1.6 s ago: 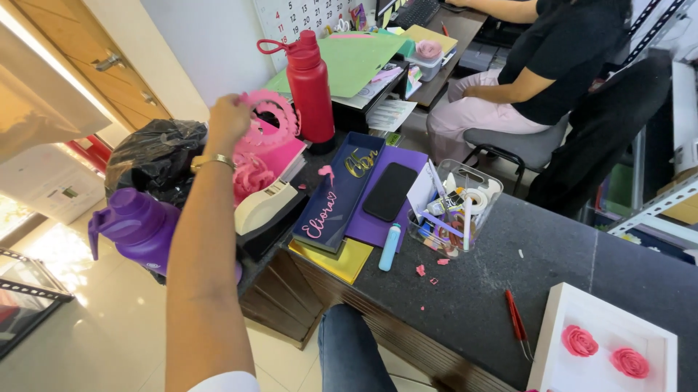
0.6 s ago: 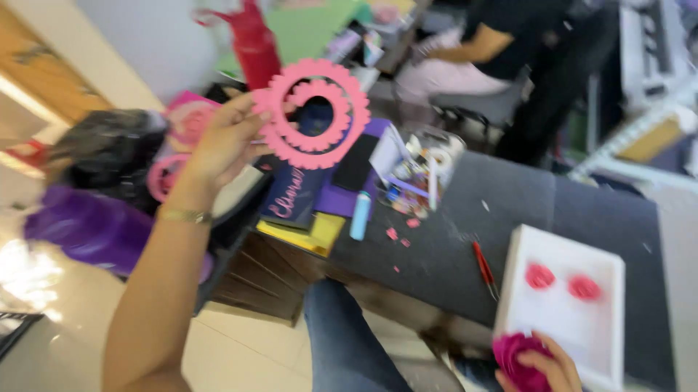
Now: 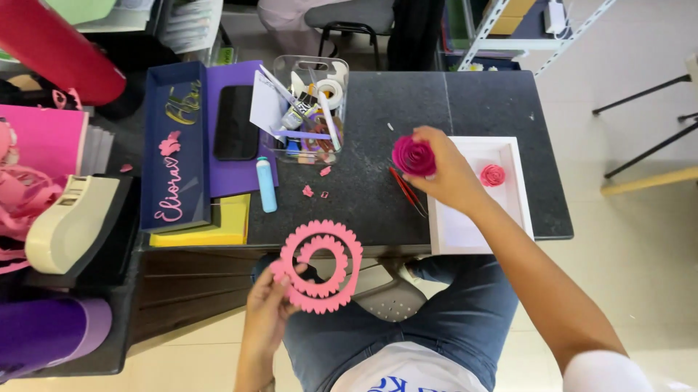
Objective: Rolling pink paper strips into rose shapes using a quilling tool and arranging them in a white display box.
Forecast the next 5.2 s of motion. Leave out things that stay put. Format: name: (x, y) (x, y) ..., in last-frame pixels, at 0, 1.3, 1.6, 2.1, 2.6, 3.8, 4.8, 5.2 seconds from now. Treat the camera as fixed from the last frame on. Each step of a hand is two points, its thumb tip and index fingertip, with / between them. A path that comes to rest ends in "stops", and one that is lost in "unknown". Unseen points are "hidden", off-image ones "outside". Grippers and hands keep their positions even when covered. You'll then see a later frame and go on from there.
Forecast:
pink scalloped paper spiral: (321, 266) (353, 280) (344, 310) (367, 336) outside (408, 383) (385, 333) (384, 323)
large magenta paper rose: (413, 157) (475, 222) stops
red-handled tweezers (quilling tool): (408, 192) hidden (409, 183) (473, 264) (509, 343) (500, 330) (500, 305) (492, 293)
left hand: (289, 278)/(291, 259) (309, 287)/(313, 275) (323, 295)/(319, 285) (372, 289)/(380, 275) (444, 345)/(460, 331) (447, 349)/(465, 349) (413, 304)/(426, 296) (408, 292)/(419, 286)
right hand: (407, 179)/(414, 141) (390, 191)/(392, 163) (403, 173)/(397, 154) (488, 288)/(480, 261) (511, 350)/(488, 335) (494, 338)/(480, 344) (504, 317)/(498, 311) (488, 304)/(474, 280)

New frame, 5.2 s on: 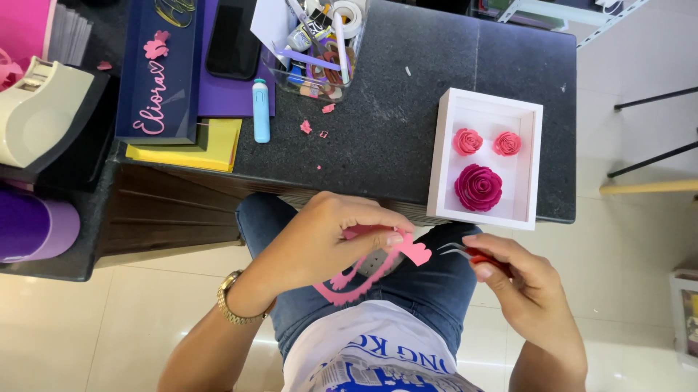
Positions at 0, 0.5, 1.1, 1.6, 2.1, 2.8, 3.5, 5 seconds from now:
pink scalloped paper spiral: (369, 267) (371, 260) (370, 261) (370, 262) (367, 262) (368, 262) (393, 185) (340, 215)
red-handled tweezers (quilling tool): (483, 259) (473, 267) (470, 269) (468, 268) (467, 270) (467, 270) (471, 249) (442, 258)
left hand: (400, 238)/(413, 235) (393, 241)/(409, 235) (392, 243)/(408, 237) (393, 240)/(407, 235) (389, 241)/(406, 234) (390, 242)/(410, 238) (417, 265)/(416, 255) (408, 241)/(409, 232)
right hand: (478, 268)/(469, 241) (460, 271)/(448, 251) (457, 273)/(444, 256) (456, 274)/(442, 248) (454, 277)/(440, 251) (452, 274)/(443, 261) (470, 250)/(474, 245) (440, 261)/(434, 257)

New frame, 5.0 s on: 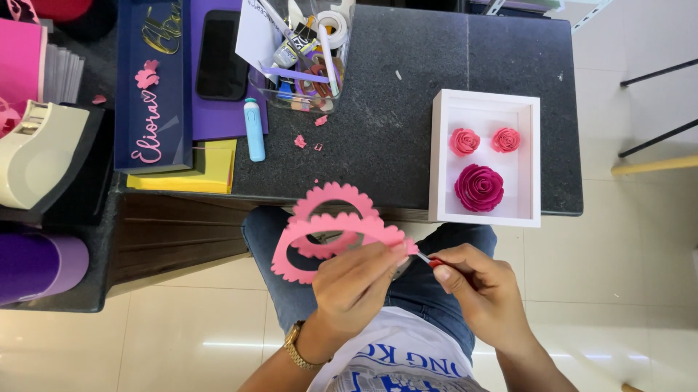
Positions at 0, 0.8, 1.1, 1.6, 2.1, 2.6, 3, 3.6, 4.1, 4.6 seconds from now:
pink scalloped paper spiral: (333, 231) (337, 216) (371, 219) (390, 231) (363, 222) (349, 220) (351, 224) (367, 224) (349, 223) (348, 229)
red-handled tweezers (quilling tool): (441, 266) (461, 272) (482, 252) (482, 251) (475, 263) (470, 279) (481, 281) (467, 314) (480, 317) (484, 265)
left hand: (400, 255)/(399, 247) (393, 244)/(398, 228) (415, 268)/(419, 246) (425, 279)/(431, 267) (411, 249)/(410, 234) (405, 249)/(410, 243) (414, 257)/(417, 238) (408, 267)/(415, 248) (415, 276)/(419, 254) (415, 279)/(423, 262)
right hand: (438, 269)/(433, 265) (482, 352)/(439, 277) (481, 257)/(469, 246) (487, 256)/(481, 246) (470, 264)/(489, 258) (453, 290)/(457, 277) (469, 289)/(471, 273) (457, 310)/(447, 299) (458, 307)/(452, 300) (457, 272)/(459, 265)

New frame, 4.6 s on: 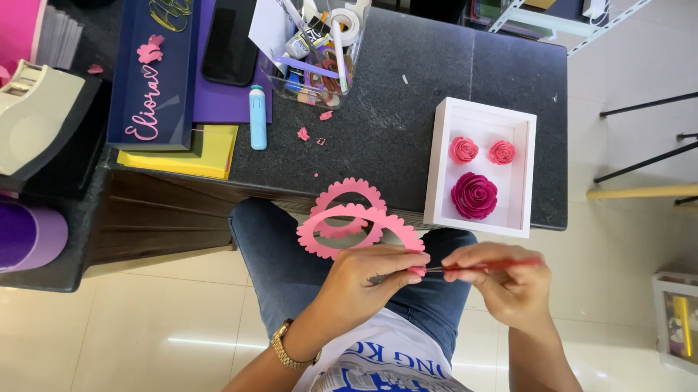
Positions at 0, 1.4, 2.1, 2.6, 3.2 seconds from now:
pink scalloped paper spiral: (354, 222) (350, 232) (372, 237) (375, 223) (374, 216)
red-handled tweezers (quilling tool): (485, 266) (487, 278) (478, 232) stops
left hand: (420, 274)/(428, 259) (418, 262)/(417, 247) (436, 279)/(413, 266) (426, 269)/(434, 261) (430, 273)/(433, 255)
right hand: (458, 271)/(461, 265) (457, 269)/(472, 260) (465, 231)/(461, 222) (475, 247)/(478, 244) (478, 241)/(479, 232)

